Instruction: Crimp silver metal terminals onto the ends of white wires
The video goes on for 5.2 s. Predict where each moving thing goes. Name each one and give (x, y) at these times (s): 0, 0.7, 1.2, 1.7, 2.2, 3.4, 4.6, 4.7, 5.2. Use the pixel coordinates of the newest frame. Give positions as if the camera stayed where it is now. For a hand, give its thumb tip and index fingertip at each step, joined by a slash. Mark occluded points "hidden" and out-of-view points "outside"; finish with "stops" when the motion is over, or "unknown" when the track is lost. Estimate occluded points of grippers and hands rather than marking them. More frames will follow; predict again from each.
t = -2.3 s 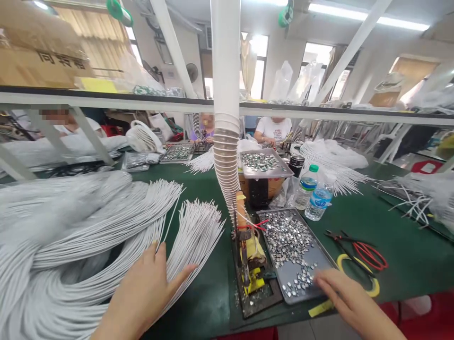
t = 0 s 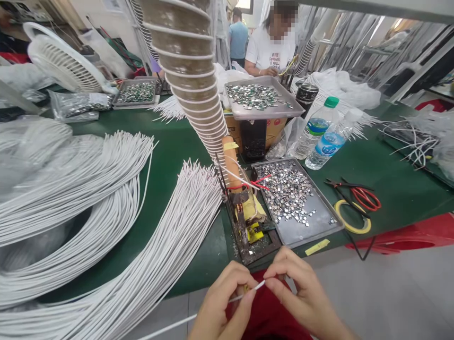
white wire: (254, 288) (243, 280) (233, 273) (231, 274) (230, 265) (229, 267) hidden hidden hidden
small bunch of white wires: hidden hidden hidden hidden hidden hidden (232, 279) (240, 285) (249, 287)
silver metal terminal: hidden hidden (275, 248) (255, 263) (259, 255) (253, 256) hidden hidden hidden
left hand: (250, 286)/(256, 300) (250, 273)/(251, 285) (242, 266)/(241, 278) (254, 265)/(245, 272) (250, 259)/(241, 265) (242, 262)/(242, 266) (223, 281)/(235, 292) (230, 286)/(241, 301) (253, 288)/(261, 308)
right hand: (267, 277)/(266, 282) (282, 219)/(279, 221) (282, 250)/(275, 251) (264, 266)/(255, 267) (267, 266)/(260, 264) (262, 264)/(254, 264) (285, 263)/(279, 261) (285, 265)/(277, 262) (266, 286)/(263, 288)

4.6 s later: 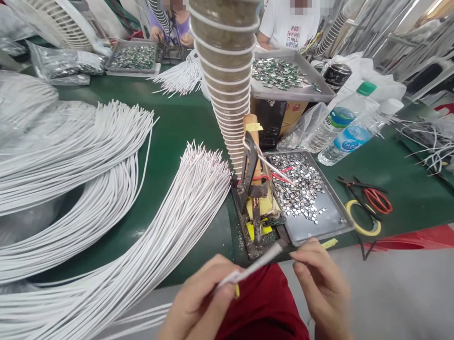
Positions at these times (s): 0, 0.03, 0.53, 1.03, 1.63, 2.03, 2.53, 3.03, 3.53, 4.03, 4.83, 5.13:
small bunch of white wires: (241, 275) (249, 281) (257, 283) (257, 288) (237, 266) (239, 263) (237, 257) (233, 250) (236, 255) (257, 276) (247, 279) (240, 268)
silver metal terminal: hidden hidden hidden hidden (297, 225) (266, 261) (266, 256) (266, 250) (263, 251) hidden hidden hidden
left hand: (232, 277)/(244, 289) (239, 282)/(250, 298) (261, 284)/(269, 305) unknown
right hand: (296, 261)/(291, 260) (297, 264)/(290, 260) (276, 284)/(274, 286) (282, 273)/(275, 275) (298, 228)/(295, 227) (272, 263)/(266, 262) (278, 261)/(267, 257) (275, 259)/(270, 258) (272, 258)/(266, 260) (262, 274)/(259, 279) (287, 250)/(277, 250) (295, 209)/(292, 209)

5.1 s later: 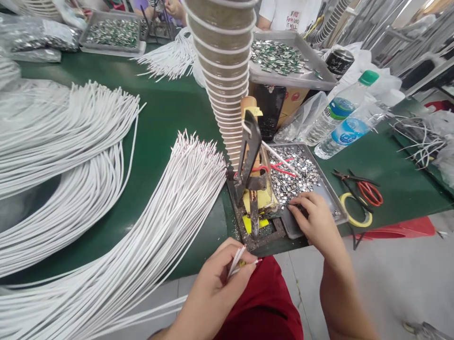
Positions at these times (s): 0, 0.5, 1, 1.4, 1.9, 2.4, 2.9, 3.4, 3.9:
small bunch of white wires: (236, 263) (236, 254) (234, 251) (233, 245) (234, 252) (251, 271) (259, 272) (246, 263) (235, 261)
left hand: (250, 261)/(254, 271) (250, 254)/(248, 267) (255, 248)/(247, 258) (254, 244)/(244, 254) (253, 249)/(249, 257) (261, 270)/(265, 277) (261, 268)/(271, 290) (254, 258)/(261, 260) (257, 253)/(253, 267)
right hand: (291, 202)/(288, 202) (272, 250)/(265, 251) (277, 254)/(268, 250) (270, 254)/(265, 253) (267, 252)/(262, 255) (269, 264)/(263, 261) (270, 266)/(265, 272) (287, 206)/(285, 206) (273, 249)/(267, 250)

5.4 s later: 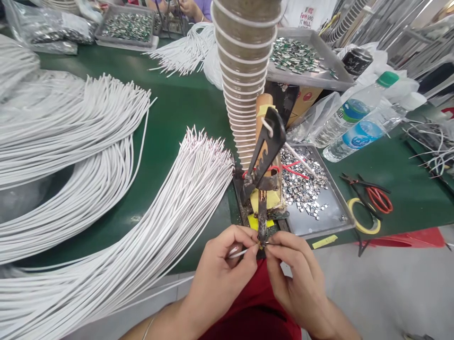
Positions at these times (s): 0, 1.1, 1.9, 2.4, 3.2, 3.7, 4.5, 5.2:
small bunch of white wires: (237, 253) (239, 254) (265, 283) (252, 258) (236, 267) (238, 263) (237, 253) (239, 262)
left hand: (256, 249)/(253, 257) (261, 251)/(255, 259) (268, 283)/(278, 306) (255, 257)/(255, 263) (264, 257)/(251, 266) (265, 257)/(254, 264) (255, 247)/(254, 254) (254, 257)/(256, 267)
right hand: (273, 252)/(266, 252) (275, 257)/(273, 255) (277, 275)/(267, 275) (290, 202)/(287, 203) (278, 256)/(268, 264) (279, 257)/(269, 258) (275, 251)/(268, 253) (289, 257)/(286, 263)

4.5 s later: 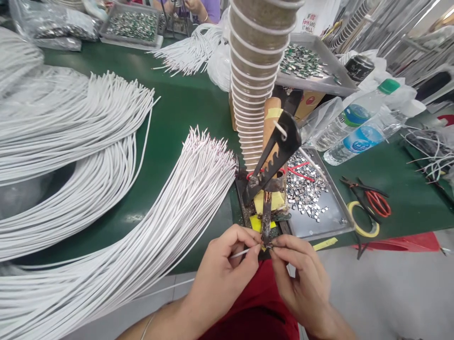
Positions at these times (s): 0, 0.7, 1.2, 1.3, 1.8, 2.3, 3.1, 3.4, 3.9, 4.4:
white wire: hidden hidden hidden hidden (236, 245) (264, 282) (245, 261) (242, 259) (241, 260) (238, 250)
silver metal terminal: hidden hidden hidden hidden hidden hidden hidden (285, 229) (271, 250) (270, 243)
left hand: (258, 247)/(257, 254) (257, 257)/(259, 268) (213, 223)/(224, 209) (212, 223)/(225, 206) (228, 253)/(243, 258) (259, 280)/(271, 291) (253, 256)/(258, 268) (255, 253)/(255, 265) (266, 256)/(257, 262) (265, 247)/(253, 252)
right hand: (277, 252)/(272, 253) (291, 258)/(289, 264) (298, 256)/(296, 261) (298, 256)/(296, 263) (297, 257)/(299, 259) (278, 273)/(274, 278) (299, 205)/(294, 206) (292, 233)/(286, 232) (282, 256)/(274, 252) (278, 254)/(275, 255)

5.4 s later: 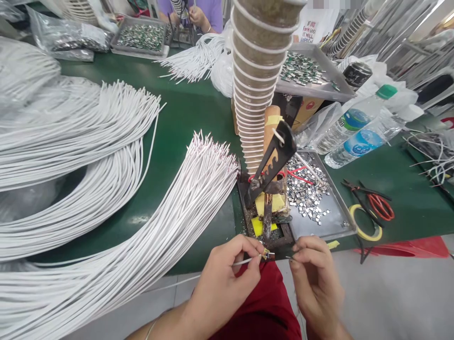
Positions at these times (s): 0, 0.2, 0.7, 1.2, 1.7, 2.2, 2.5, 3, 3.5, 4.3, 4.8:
small bunch of white wires: hidden hidden hidden hidden hidden (233, 242) (260, 276) (258, 283) (251, 270) (246, 253) (244, 245)
left hand: (257, 257)/(258, 265) (258, 251)/(258, 259) (255, 252)/(256, 262) (238, 238)/(247, 236) (211, 213)/(220, 194) (228, 253)/(242, 236) (262, 283)/(274, 281) (266, 283)/(269, 295) (263, 269)/(262, 282) (264, 255)/(256, 270) (264, 250)/(258, 257)
right hand: (292, 256)/(290, 263) (280, 256)/(275, 257) (283, 253)/(281, 257) (296, 252)/(296, 255) (296, 254)/(295, 258) (300, 251)/(299, 252) (285, 271)/(277, 269) (277, 277)/(279, 286) (304, 210)/(295, 206) (277, 256)/(273, 257) (280, 259)/(277, 257)

